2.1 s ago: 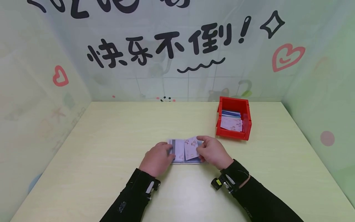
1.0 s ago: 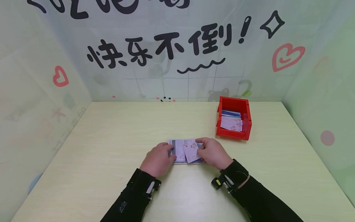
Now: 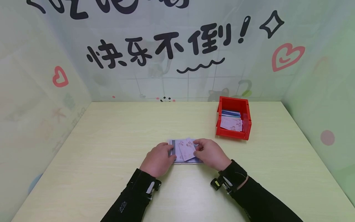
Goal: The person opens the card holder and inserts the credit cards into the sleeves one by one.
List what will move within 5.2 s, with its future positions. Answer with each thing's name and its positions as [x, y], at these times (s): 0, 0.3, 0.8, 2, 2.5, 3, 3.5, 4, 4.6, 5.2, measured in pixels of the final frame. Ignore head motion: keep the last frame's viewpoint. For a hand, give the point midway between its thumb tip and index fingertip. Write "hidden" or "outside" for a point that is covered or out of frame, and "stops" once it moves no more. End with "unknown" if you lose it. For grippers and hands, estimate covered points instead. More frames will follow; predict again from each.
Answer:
pink floral card: [187, 149] [186, 149] [183, 150] [178, 150] stops
left hand: [172, 150] [172, 150] [172, 150] [172, 150] [172, 150] [172, 150] [172, 148] [171, 144] stops
right hand: [190, 147] [189, 149] [186, 150] [182, 154] [181, 156] [180, 156] [184, 150] [195, 139] [224, 122] [224, 121]

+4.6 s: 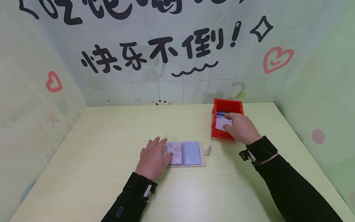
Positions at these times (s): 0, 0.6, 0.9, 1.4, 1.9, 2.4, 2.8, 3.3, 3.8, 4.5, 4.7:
pink floral card: [224, 125] [224, 125] [224, 125] [220, 124] [220, 124] [221, 123] [222, 121] [226, 114] [212, 124] [190, 143] [187, 146]
right hand: [219, 123] [219, 122] [219, 123] [221, 125] [221, 125] [220, 122] [220, 121] [223, 113] [209, 117] [189, 137] [187, 140]

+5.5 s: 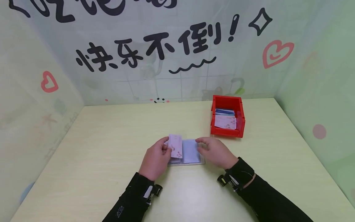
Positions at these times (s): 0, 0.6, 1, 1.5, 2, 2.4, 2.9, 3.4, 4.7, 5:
pink floral card: [175, 146] [175, 149] [176, 150] [178, 150] [178, 150] [178, 150] [180, 150] [181, 150] [187, 150] [189, 150]
left hand: [168, 142] [168, 144] [169, 145] [170, 145] [171, 146] [172, 147] [173, 149] [176, 151] [180, 153] [182, 153]

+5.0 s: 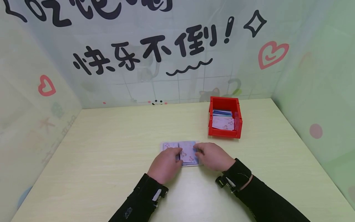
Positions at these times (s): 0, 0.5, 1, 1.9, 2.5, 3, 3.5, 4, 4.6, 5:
left hand: [180, 154] [181, 155] [173, 151] [168, 155] stops
right hand: [191, 150] [191, 150] [191, 149] [184, 150] [183, 150] [181, 147] [183, 150] [182, 150] [181, 149] [180, 147]

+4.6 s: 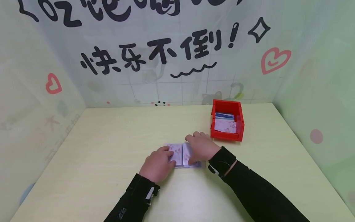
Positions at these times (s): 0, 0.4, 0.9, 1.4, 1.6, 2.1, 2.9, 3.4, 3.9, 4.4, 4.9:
pink floral card: [189, 154] [190, 153] [189, 153] [183, 151] [181, 152] [177, 153] stops
right hand: [184, 150] [183, 147] [183, 140] [179, 139] [177, 143] [176, 151] [186, 142] [218, 124] [221, 125] stops

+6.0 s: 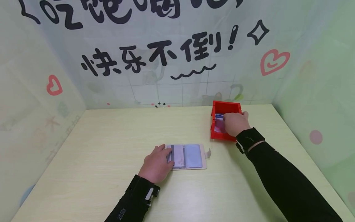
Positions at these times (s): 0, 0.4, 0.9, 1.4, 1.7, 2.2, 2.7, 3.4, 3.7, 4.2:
pink floral card: [221, 124] [225, 120] [217, 115] [199, 135] [194, 142] [192, 146] [189, 149] [188, 154] stops
right hand: [222, 126] [224, 123] [215, 113] [198, 130] [194, 134] [192, 137] [188, 140] [186, 145] stops

